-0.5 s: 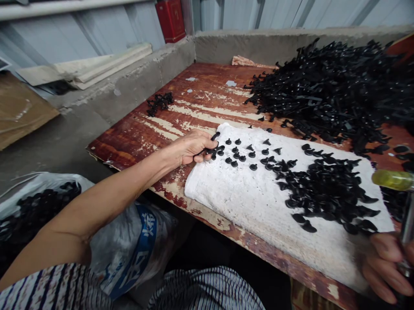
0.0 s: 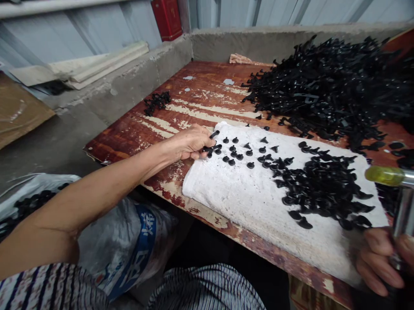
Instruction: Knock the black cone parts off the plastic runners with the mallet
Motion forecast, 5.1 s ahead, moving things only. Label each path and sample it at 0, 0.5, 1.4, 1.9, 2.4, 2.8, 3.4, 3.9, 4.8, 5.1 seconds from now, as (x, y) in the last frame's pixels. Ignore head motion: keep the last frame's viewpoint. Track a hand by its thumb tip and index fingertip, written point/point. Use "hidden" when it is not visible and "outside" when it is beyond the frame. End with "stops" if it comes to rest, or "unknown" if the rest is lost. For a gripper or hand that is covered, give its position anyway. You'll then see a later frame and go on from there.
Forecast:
mallet with yellow and black head: hidden hidden (256, 172) (253, 171) (255, 172) (284, 187) (293, 206) (291, 204) (274, 191) (268, 186)
left hand: (220, 146)/(212, 141) (215, 146)/(214, 143) (212, 148)/(215, 146) (212, 149)/(212, 147) (212, 150)/(213, 149) (216, 146)/(214, 141) (219, 148)/(218, 142) stops

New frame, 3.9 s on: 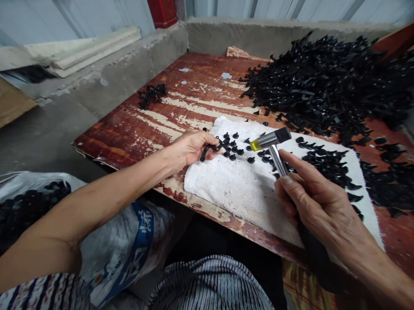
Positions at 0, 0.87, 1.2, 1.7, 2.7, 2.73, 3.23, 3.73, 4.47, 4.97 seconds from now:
mallet with yellow and black head: (291, 196) (276, 185) (271, 180) (266, 179) (285, 201) (285, 201) (285, 200) (286, 199) (294, 187) (289, 188)
black plastic runner: (208, 146) (208, 147) (208, 148) (207, 148) (220, 167) (220, 167) (221, 166) (221, 165) (219, 164) (218, 164)
left hand: (219, 145)/(217, 138) (220, 144)/(219, 137) (220, 144)/(221, 139) (219, 144)/(220, 139) (230, 160)/(226, 168) (229, 159)/(225, 168) (230, 157)/(228, 166) (227, 156)/(222, 165) (225, 156)/(221, 163) (224, 157)/(219, 163)

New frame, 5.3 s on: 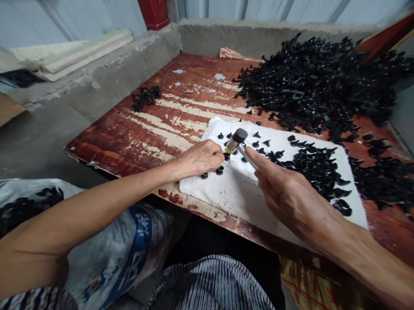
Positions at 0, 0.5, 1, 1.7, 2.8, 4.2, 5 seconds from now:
mallet with yellow and black head: (279, 186) (274, 187) (282, 197) (294, 207) (294, 206) hidden (393, 197)
black plastic runner: (212, 166) (236, 187) (249, 174) (244, 172) (246, 170) (241, 169) hidden
left hand: (219, 158)/(215, 165) (248, 175)/(237, 184) (247, 172)/(232, 183) (246, 166)/(235, 171) (246, 167)/(237, 170) (241, 165)/(233, 171) (206, 75)/(202, 67)

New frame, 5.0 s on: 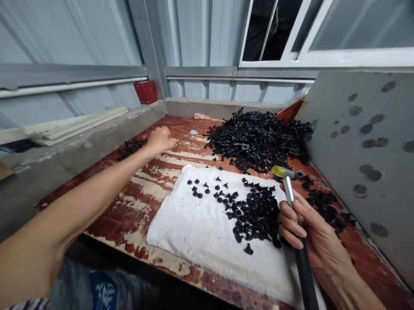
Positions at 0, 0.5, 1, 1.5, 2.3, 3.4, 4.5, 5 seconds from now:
mallet with yellow and black head: (295, 228) (309, 229) (311, 238) (322, 241) (334, 252) (301, 240) stops
black plastic runner: hidden (247, 148) (254, 163) (278, 210) (297, 217) (182, 203) stops
left hand: (176, 141)/(174, 136) (239, 149)/(243, 148) (241, 165)/(242, 163) (259, 209)/(258, 204) (289, 227)/(284, 235) (188, 194)/(186, 202) (191, 195)/(188, 203) (191, 196)/(188, 202)
right hand: (291, 201)/(289, 196) (305, 202)/(297, 194) (309, 203)/(291, 194) (319, 212)/(301, 207) (333, 223)/(315, 225) (290, 216)/(286, 221) (290, 214)/(287, 222) (294, 213)/(289, 222)

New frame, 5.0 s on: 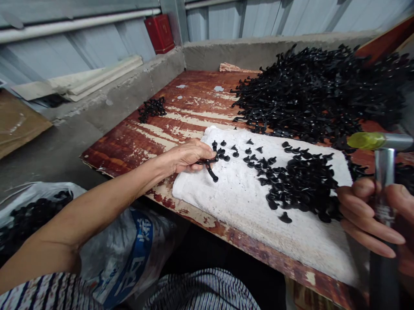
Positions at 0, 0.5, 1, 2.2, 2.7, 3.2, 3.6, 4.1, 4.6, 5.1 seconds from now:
mallet with yellow and black head: (384, 217) (388, 219) (294, 194) (259, 170) (253, 171) (248, 172) (248, 178) (253, 194) (273, 211) (273, 208)
black plastic runner: (208, 163) (207, 163) (206, 161) (204, 159) (205, 161) (203, 161) (212, 177) (216, 169) (221, 156) (223, 157)
left hand: (216, 157)/(212, 163) (215, 156)/(208, 161) (213, 155)/(209, 161) (214, 156)/(208, 157) (215, 158)/(211, 159) (212, 157)/(205, 161) (223, 168)/(211, 174) (230, 165)/(227, 170) (226, 153)/(222, 157) (229, 154)/(225, 159)
right hand: (380, 185)/(359, 195) (390, 181)/(352, 190) (271, 186)/(265, 157) (247, 163)/(239, 136) unknown

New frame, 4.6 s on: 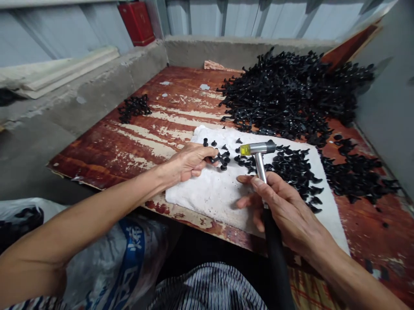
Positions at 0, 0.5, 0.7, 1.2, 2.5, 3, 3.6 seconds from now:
mallet with yellow and black head: (267, 207) (266, 204) (266, 205) (271, 192) (268, 187) (265, 203) (258, 201)
black plastic runner: (213, 157) (216, 157) (215, 157) (218, 156) (216, 158) (202, 159) (201, 158)
left hand: (218, 154)/(215, 158) (220, 155)/(218, 160) (220, 154)/(217, 157) (219, 154)/(215, 154) (220, 157)/(217, 159) (204, 151)/(200, 157) (204, 150)/(202, 156)
right hand: (247, 176)/(243, 182) (250, 175)/(243, 179) (250, 177)/(243, 180) (261, 176)/(250, 161) (262, 182)/(247, 154) (253, 182)/(245, 167) (244, 191)/(238, 174)

